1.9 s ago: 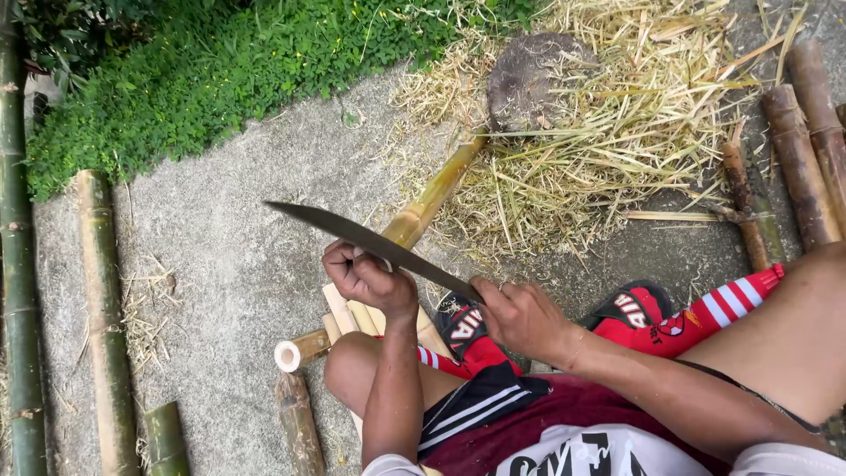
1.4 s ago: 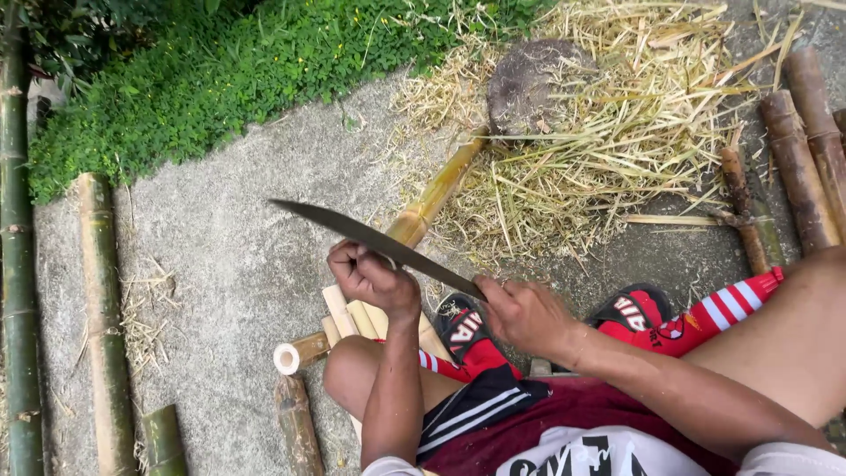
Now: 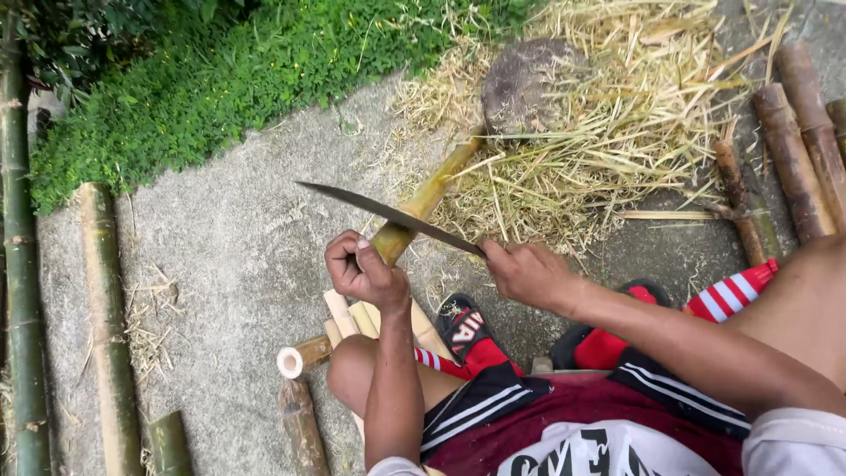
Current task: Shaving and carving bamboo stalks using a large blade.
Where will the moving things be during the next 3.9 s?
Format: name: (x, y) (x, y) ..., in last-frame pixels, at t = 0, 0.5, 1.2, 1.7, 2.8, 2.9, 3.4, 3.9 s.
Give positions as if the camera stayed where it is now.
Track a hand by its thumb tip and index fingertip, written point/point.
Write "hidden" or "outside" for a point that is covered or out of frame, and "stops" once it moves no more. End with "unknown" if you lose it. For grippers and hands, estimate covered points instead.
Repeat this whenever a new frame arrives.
machete: (434, 233) (453, 215) (544, 236) (436, 268) (449, 241) (454, 228) (459, 206) (502, 194)
yellow-green bamboo stalk: (415, 212) (417, 220) (404, 210) (428, 212) (428, 205) (431, 202) (412, 205) (407, 201)
left hand: (363, 252)/(361, 257) (360, 246)/(359, 251) (342, 242)/(352, 238) (383, 250)/(379, 250) (379, 246)/(383, 246) (381, 234)/(384, 236) (374, 252)/(360, 235) (390, 235)/(351, 224)
right hand: (496, 265)/(494, 251) (503, 237)/(505, 237) (556, 262)/(556, 260) (509, 296)/(495, 272) (513, 271)/(496, 251) (514, 261)/(509, 247) (515, 247)/(510, 237) (538, 235)/(532, 228)

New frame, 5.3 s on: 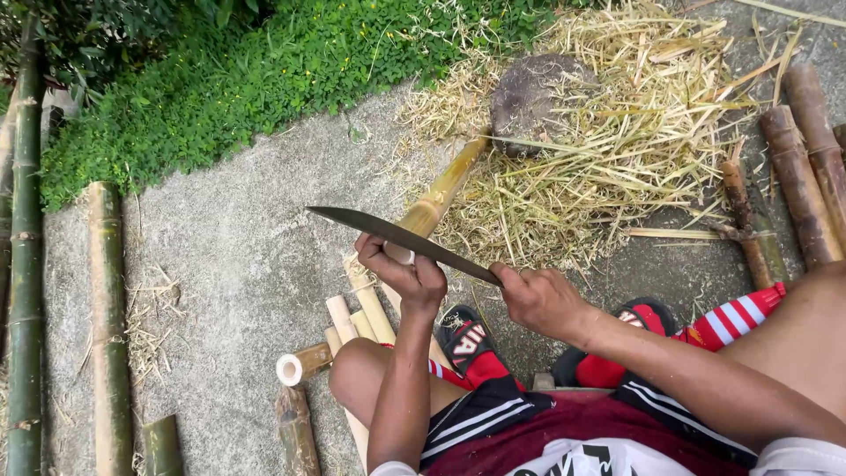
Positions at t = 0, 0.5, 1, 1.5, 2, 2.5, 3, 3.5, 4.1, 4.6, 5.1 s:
machete: (449, 259) (449, 247) (479, 195) (512, 190) (477, 220) (448, 241) (463, 224) (489, 217) (452, 248) (438, 270) (471, 233)
yellow-green bamboo stalk: (432, 206) (427, 209) (418, 204) (418, 207) (426, 224) (421, 218) (417, 221) (409, 215) (425, 210) (425, 216) (424, 220)
left hand: (414, 251)/(386, 233) (408, 248)/(379, 233) (403, 250)/(373, 233) (395, 249)/(366, 227) (405, 273)/(382, 253) (401, 271)/(375, 250) (391, 263)/(365, 240) (386, 257)/(350, 242) (404, 266)/(370, 243) (403, 271)/(373, 251) (397, 260)/(368, 242)
right hand: (506, 289)/(495, 265) (503, 281)/(493, 263) (524, 241)/(521, 237) (535, 218)/(539, 232) (521, 265)/(518, 251) (507, 275)/(497, 255) (506, 260)/(504, 245) (524, 260)/(521, 248) (507, 293)/(496, 267) (504, 305)/(496, 281) (511, 275)/(504, 260)

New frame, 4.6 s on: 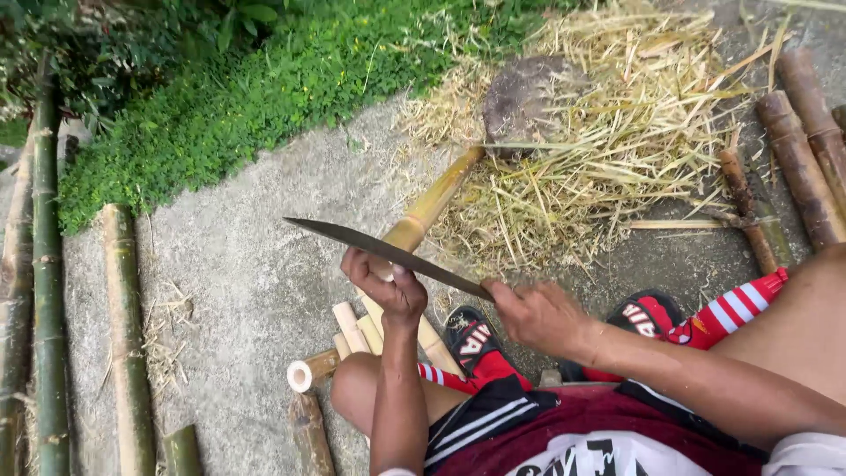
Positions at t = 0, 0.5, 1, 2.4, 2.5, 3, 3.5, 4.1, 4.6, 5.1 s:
machete: (436, 272) (468, 234) (451, 235) (513, 213) (531, 222) (581, 229) (612, 282) (617, 267) (535, 173) (530, 163)
yellow-green bamboo stalk: (419, 219) (419, 223) (411, 216) (400, 217) (406, 208) (483, 250) (371, 157) (369, 188) (391, 192) (414, 218)
left hand: (400, 274)/(371, 256) (394, 263)/(365, 248) (381, 254)/(352, 240) (398, 242)/(340, 237) (430, 206)/(393, 193) (478, 231)/(476, 202) (439, 200)/(384, 182) (425, 153)/(399, 159) (446, 157)/(426, 158) (449, 179)/(432, 182)
right hand: (503, 303)/(493, 280) (510, 274)/(502, 259) (507, 254)/(501, 245) (541, 250)/(538, 247) (554, 259)/(550, 256) (582, 239)/(571, 239) (605, 288)/(596, 280) (599, 306)/(599, 292) (567, 208)/(566, 206) (555, 180)/(563, 188)

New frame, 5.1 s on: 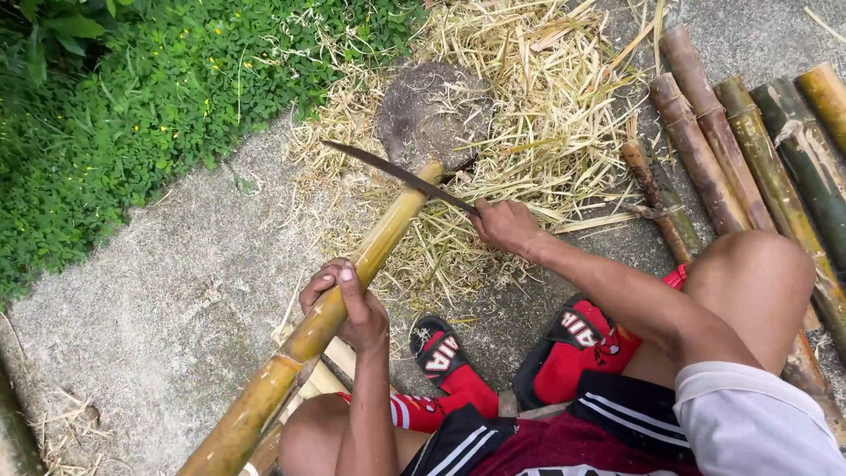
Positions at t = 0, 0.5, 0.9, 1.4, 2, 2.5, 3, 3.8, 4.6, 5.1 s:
machete: (443, 196) (469, 204) (516, 161) (518, 208) (523, 267) (458, 339) (470, 330) (471, 298) (466, 318) (457, 275)
yellow-green bamboo stalk: (311, 337) (307, 340) (395, 405) outside (471, 424) (471, 430) (469, 437) (469, 421) stops
left hand: (346, 273)/(324, 281) (343, 282)/(325, 285) (361, 450)/(373, 407) outside (444, 257)/(455, 234) (416, 261)/(440, 258) (414, 267)/(442, 269) (423, 260)/(444, 248) (404, 262)/(435, 260) (413, 255)/(437, 257)
right hand: (473, 212)/(483, 216) (489, 231)/(490, 239) (486, 237)/(509, 234) (477, 294)/(501, 269) (541, 314)/(527, 300) (491, 359)/(506, 324) (495, 343)/(522, 313) (490, 316)/(521, 289) (486, 335)/(513, 300) (481, 313)/(513, 281)

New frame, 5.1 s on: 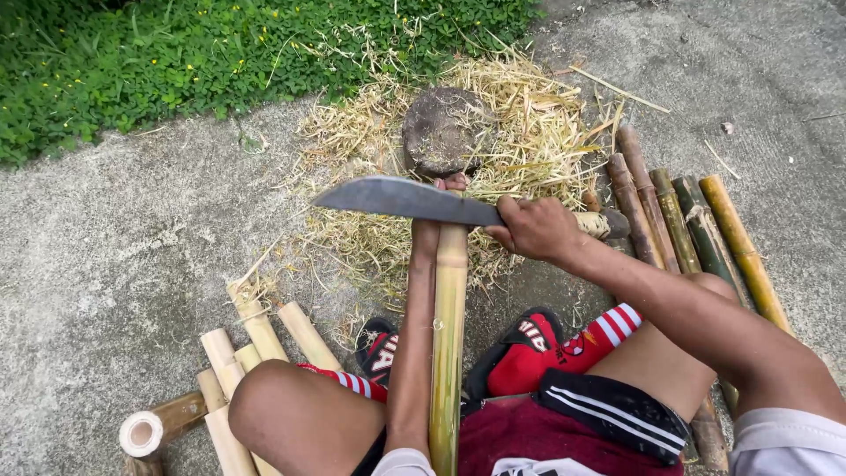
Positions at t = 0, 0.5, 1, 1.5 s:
machete: (469, 212) (473, 233) (473, 238) (471, 254)

